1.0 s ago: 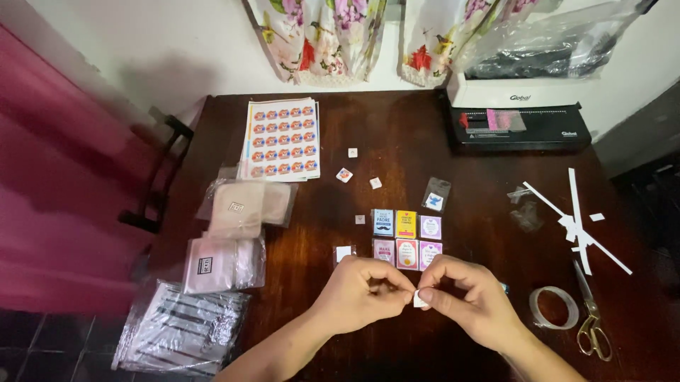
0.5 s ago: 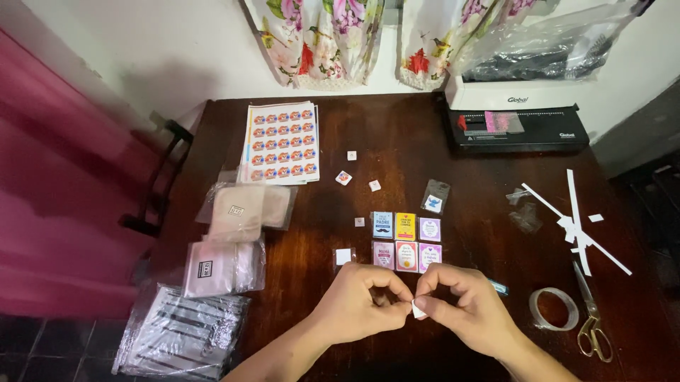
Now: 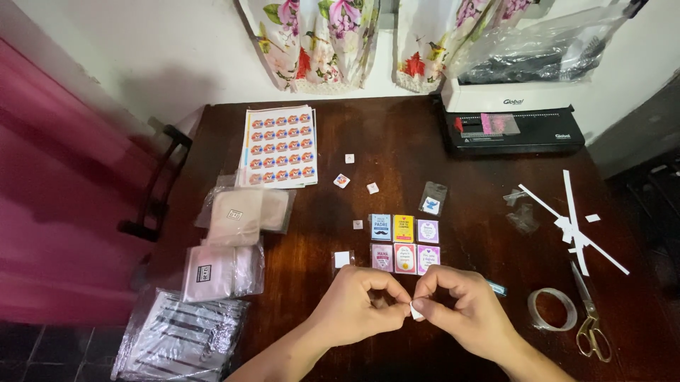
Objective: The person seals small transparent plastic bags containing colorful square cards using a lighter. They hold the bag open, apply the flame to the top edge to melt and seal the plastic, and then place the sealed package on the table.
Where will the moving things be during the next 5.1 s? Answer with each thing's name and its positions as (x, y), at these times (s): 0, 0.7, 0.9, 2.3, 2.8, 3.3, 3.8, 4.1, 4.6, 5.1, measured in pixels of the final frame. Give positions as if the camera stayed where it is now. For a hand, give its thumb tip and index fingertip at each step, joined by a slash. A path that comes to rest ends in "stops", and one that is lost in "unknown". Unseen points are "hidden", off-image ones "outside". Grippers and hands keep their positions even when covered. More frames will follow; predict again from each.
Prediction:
small square sticker: (415, 311) (417, 317) (417, 317) (418, 277) (417, 259) (414, 245) (414, 245) (414, 249) (411, 263) (406, 278)
white square sticker backing paper: (416, 312) (417, 317) (418, 318) hidden hidden hidden hidden hidden (413, 260) (410, 276)
left hand: (404, 312)/(404, 308) (405, 313)/(406, 310) (405, 312)/(408, 309) (410, 291)/(414, 275) (405, 273)/(410, 257) (401, 262)/(407, 248) (402, 265)/(408, 249) (402, 266)/(410, 251) (400, 266)/(407, 258) (393, 279)/(396, 275)
right hand: (417, 305)/(424, 307) (418, 309)/(421, 308) (419, 310)/(421, 309) (421, 285)/(418, 291) (419, 266)/(414, 266) (421, 251)/(414, 253) (420, 253)/(414, 257) (420, 254)/(414, 257) (411, 261)/(418, 249) (413, 275)/(413, 272)

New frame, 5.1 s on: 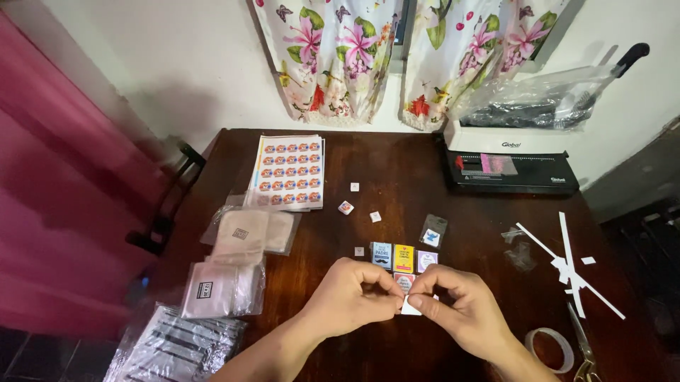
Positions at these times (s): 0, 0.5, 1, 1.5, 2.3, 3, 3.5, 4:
small square sticker: (408, 305) (409, 310) (409, 312) (415, 282) (412, 295) (364, 280) (350, 300) (344, 284)
white square sticker backing paper: (410, 307) (410, 311) (409, 314) (414, 283) (512, 302) stops
left hand: (396, 304)/(398, 301) (396, 309)/(396, 306) (399, 308)/(400, 307) (411, 291)/(404, 284) (400, 297)/(397, 296) (329, 318)/(331, 306) (332, 325)/(332, 308) (336, 306)/(333, 302)
right hand: (414, 302)/(415, 300) (413, 306)/(417, 305) (412, 307)/(414, 303) (418, 294)/(421, 288) (472, 298)/(464, 297) (371, 302)/(374, 288) (352, 312)/(351, 302) (351, 307)/(348, 285)

